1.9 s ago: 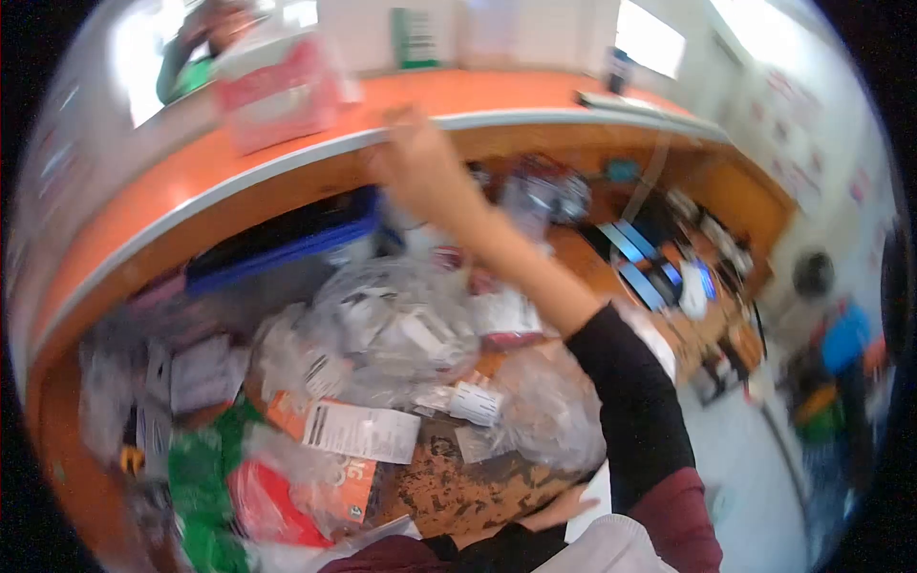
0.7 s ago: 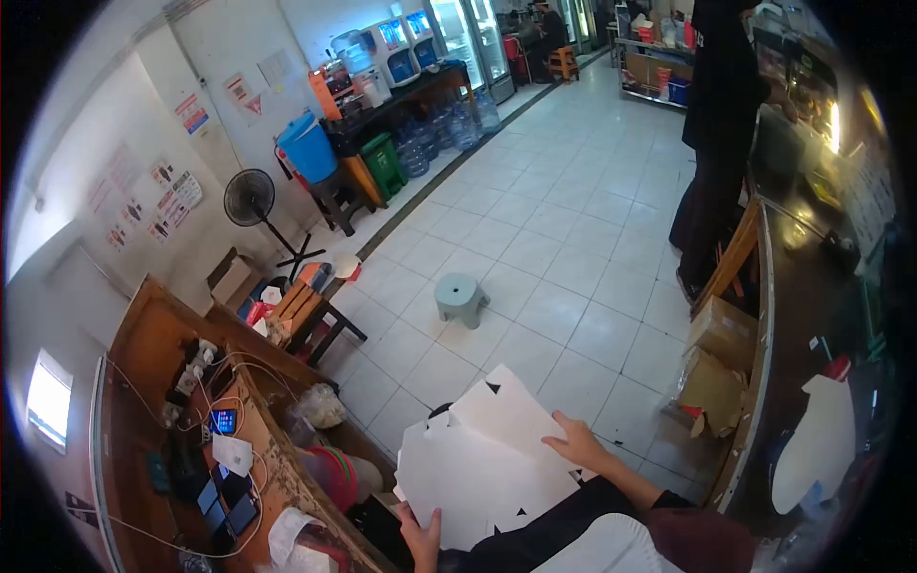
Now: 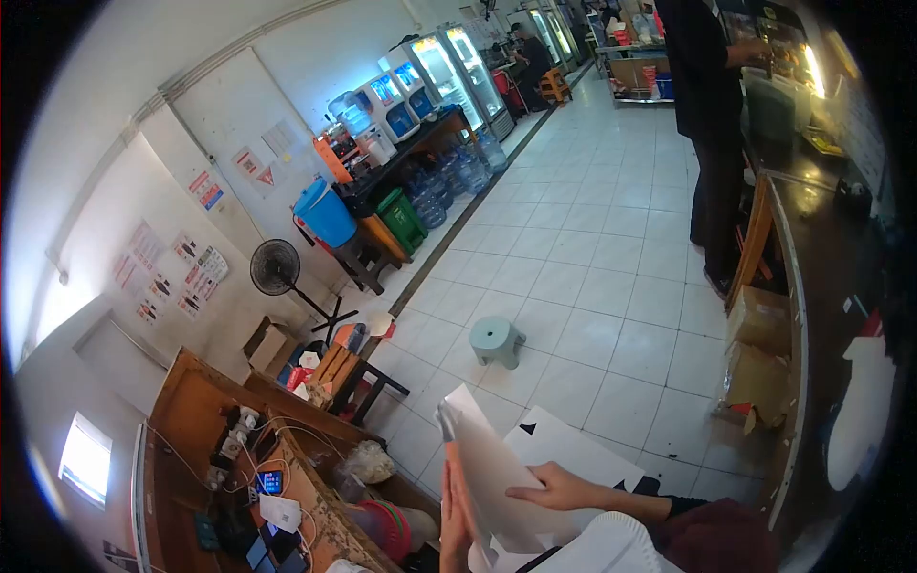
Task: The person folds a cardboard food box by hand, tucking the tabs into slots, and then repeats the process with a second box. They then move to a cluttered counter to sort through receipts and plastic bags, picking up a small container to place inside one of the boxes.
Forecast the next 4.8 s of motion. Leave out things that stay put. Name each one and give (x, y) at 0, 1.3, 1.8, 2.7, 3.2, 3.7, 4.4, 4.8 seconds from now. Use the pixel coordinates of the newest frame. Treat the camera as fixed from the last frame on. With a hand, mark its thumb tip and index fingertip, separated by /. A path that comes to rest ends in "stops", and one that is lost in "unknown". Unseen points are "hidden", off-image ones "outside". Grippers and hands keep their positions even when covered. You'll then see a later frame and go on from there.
orange and navy cardboard food box: (490, 480) (451, 519) (421, 494) (420, 521) (464, 504) (462, 508) (555, 481) (536, 475)
left hand: (460, 489)/(455, 472) (405, 506)/(386, 483) (413, 525)/(391, 509) (367, 538)/(388, 522) (351, 537)/(367, 517) (440, 540)/(382, 520) (512, 510)/(488, 490) (512, 494)/(481, 483)
right hand: (512, 496)/(507, 485) (482, 516)/(456, 497) (476, 498)/(466, 453) (488, 525)/(467, 504) (519, 439)/(509, 426) (494, 505)/(486, 467) (572, 448)/(575, 438) (561, 457)/(555, 399)

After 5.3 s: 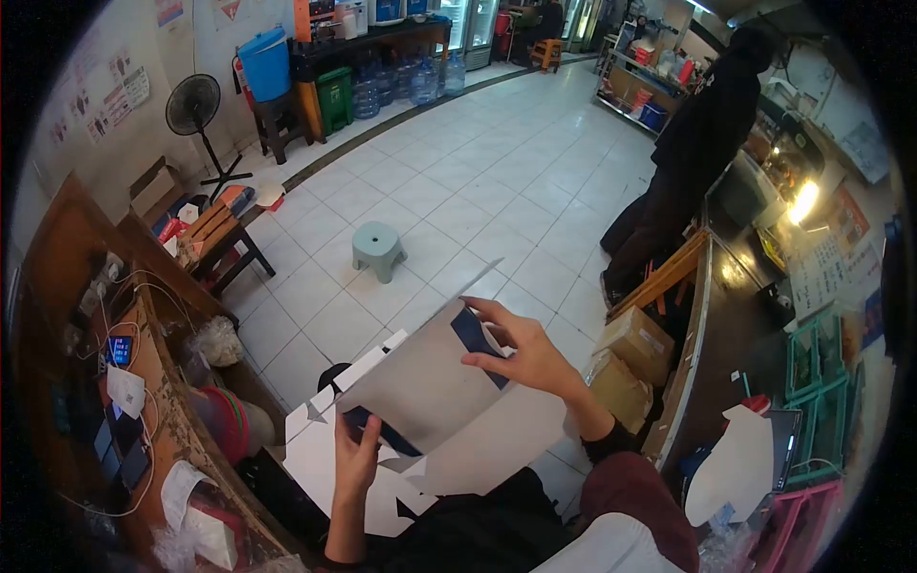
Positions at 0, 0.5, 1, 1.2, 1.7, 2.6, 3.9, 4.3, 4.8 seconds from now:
orange and navy cardboard food box: (437, 390) (400, 360) (394, 355) (419, 365) (407, 349) (416, 348) (345, 333) (370, 358) (375, 368)
left hand: (373, 416)/(358, 393) (324, 392)/(321, 373) (353, 416)/(312, 404) (399, 417)/(354, 395) (423, 429)/(366, 373) (424, 432)/(375, 370) (338, 397)/(321, 384) (351, 407)/(305, 381) (396, 440)/(309, 375)
right hand: (468, 359)/(469, 299) (436, 459)/(400, 447) (429, 436)/(425, 430) (421, 425)/(419, 419) (448, 408)/(445, 383) (436, 410)/(436, 392) (419, 460)/(398, 439) (403, 432)/(398, 419) (405, 431)/(400, 421)

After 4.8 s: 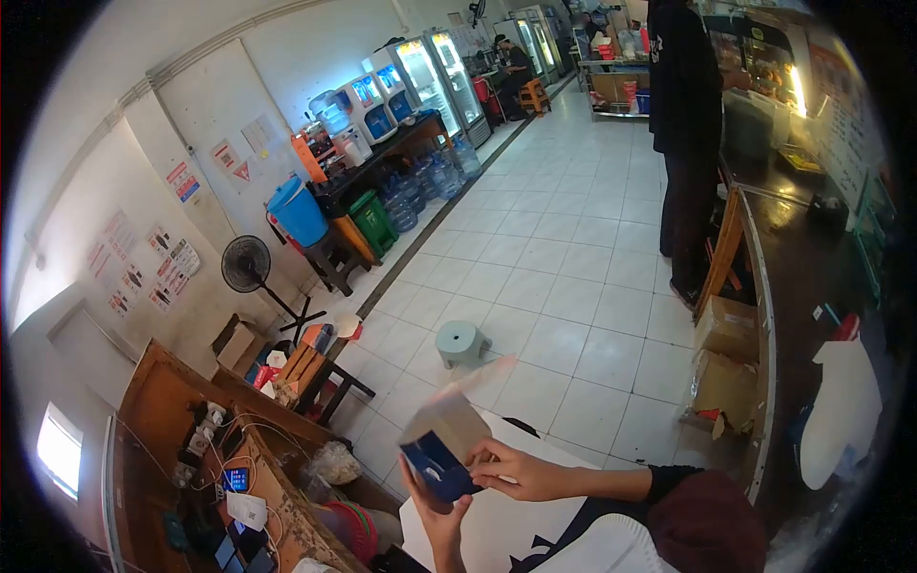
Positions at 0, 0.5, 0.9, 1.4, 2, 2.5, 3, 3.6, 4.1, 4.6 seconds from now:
orange and navy cardboard food box: (447, 444) (466, 423) (471, 426) (479, 411) (478, 440) (469, 458) (491, 460) (533, 460) (535, 496) (618, 483)
left hand: (474, 496)/(399, 461) (489, 489)/(427, 457) (488, 488)/(440, 453) (492, 486)/(432, 455) (453, 489)/(407, 468) (437, 493)/(441, 488) (462, 486)/(464, 477) (501, 467)/(501, 444) (565, 472)/(567, 458) (592, 478)/(594, 462)
right hand: (480, 487)/(475, 481) (491, 424)/(486, 421) (494, 443)/(497, 429) (484, 455)/(490, 442) (540, 422)/(537, 410) (539, 430)/(525, 402) (571, 436)/(558, 396) (742, 480)/(772, 453) (747, 505)/(765, 480) (684, 506)/(696, 472)

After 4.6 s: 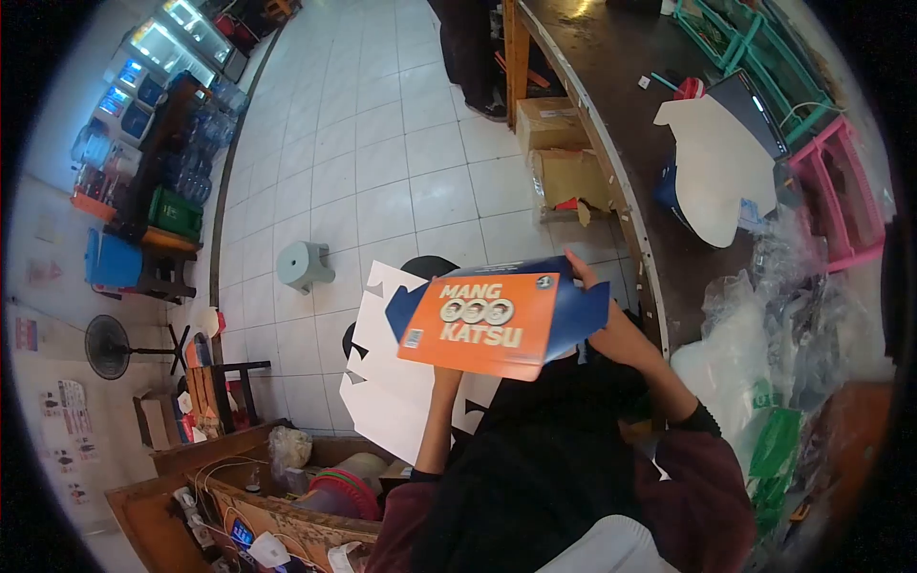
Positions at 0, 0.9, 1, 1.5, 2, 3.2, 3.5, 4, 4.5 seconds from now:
orange and navy cardboard food box: (487, 318) (696, 244) (726, 221) (761, 196) (710, 205) (702, 200) stops
left hand: (463, 324)/(457, 307) (382, 310)/(373, 309) (385, 277)/(372, 266) (685, 173)/(665, 135) (671, 193)/(658, 183) (661, 196)/(652, 168) (661, 196)/(653, 167) (663, 199)/(651, 169) (668, 200)/(658, 171)
right hand: (570, 314)/(562, 273) (731, 257)/(733, 245) (763, 245)/(765, 236) (810, 208)/(809, 202) (755, 196)/(753, 206) (743, 212)/(738, 210) (742, 219)/(736, 215) (729, 219)/(738, 206) (729, 211)/(734, 198)

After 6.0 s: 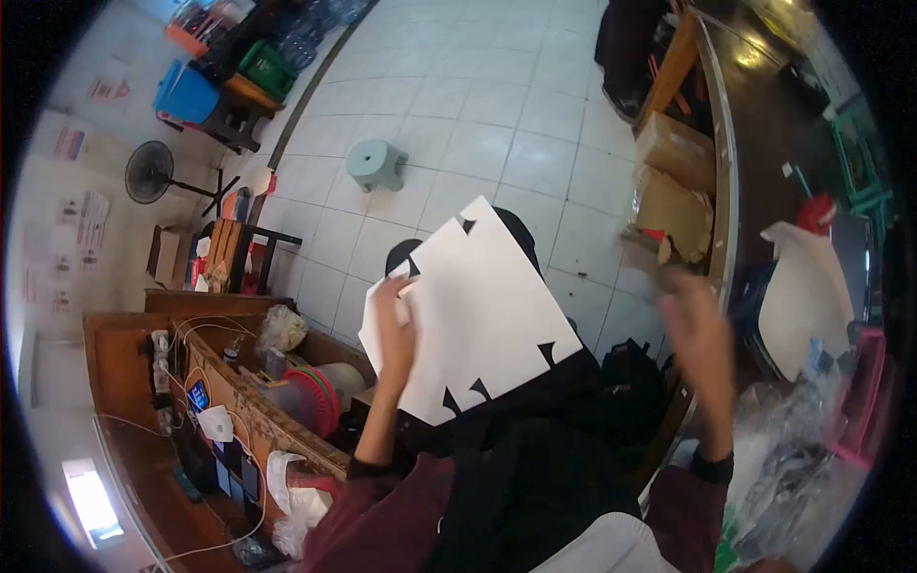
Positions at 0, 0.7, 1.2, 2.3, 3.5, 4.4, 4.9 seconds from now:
orange and navy cardboard food box: (473, 315) (451, 312) (440, 306) (615, 181) (662, 153) (630, 208) (625, 221)
left hand: (411, 300)/(408, 283) (370, 333)/(348, 321) (412, 297)/(437, 287) (484, 258)/(445, 156) (167, 457)/(92, 427) (506, 197)/(542, 177) (532, 198)/(591, 189)
right hand: (672, 305)/(684, 277) (546, 319)/(554, 301) (550, 305)/(547, 262) (655, 261)/(651, 236) (758, 226)/(763, 204) (709, 233)/(721, 203) (682, 250)/(721, 165)

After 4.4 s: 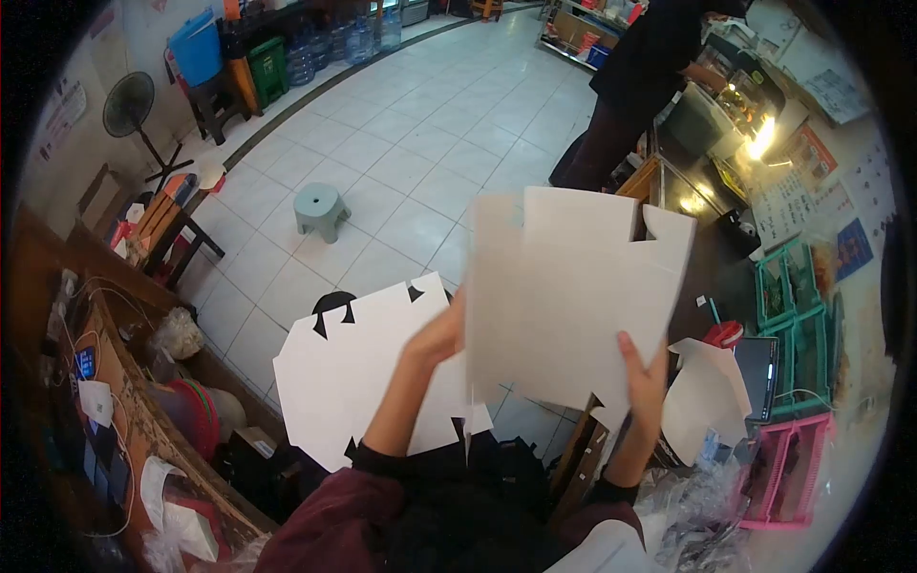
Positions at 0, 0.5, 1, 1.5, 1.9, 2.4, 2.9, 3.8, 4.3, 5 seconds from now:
orange and navy cardboard food box: (573, 308) (572, 315) (573, 277) (554, 318) (559, 329) (592, 315) (591, 342) (587, 357) (561, 328) (574, 315)
left hand: (474, 277)/(500, 270) (496, 284)/(537, 290) (375, 270)/(431, 231) (478, 273)/(469, 246) (512, 295)/(476, 245) (529, 301)/(530, 269) (539, 323)/(522, 321) (535, 330)/(523, 292) (533, 320)/(523, 291) (547, 331)/(530, 280)
right hand: (629, 337)/(641, 316) (611, 343)/(650, 287) (653, 328)/(663, 306) (653, 330)/(660, 312) (630, 335)/(657, 300) (638, 325)/(642, 310) (650, 341)/(653, 338) (645, 364)/(661, 339) (658, 331)/(687, 305) (540, 382)/(543, 377)

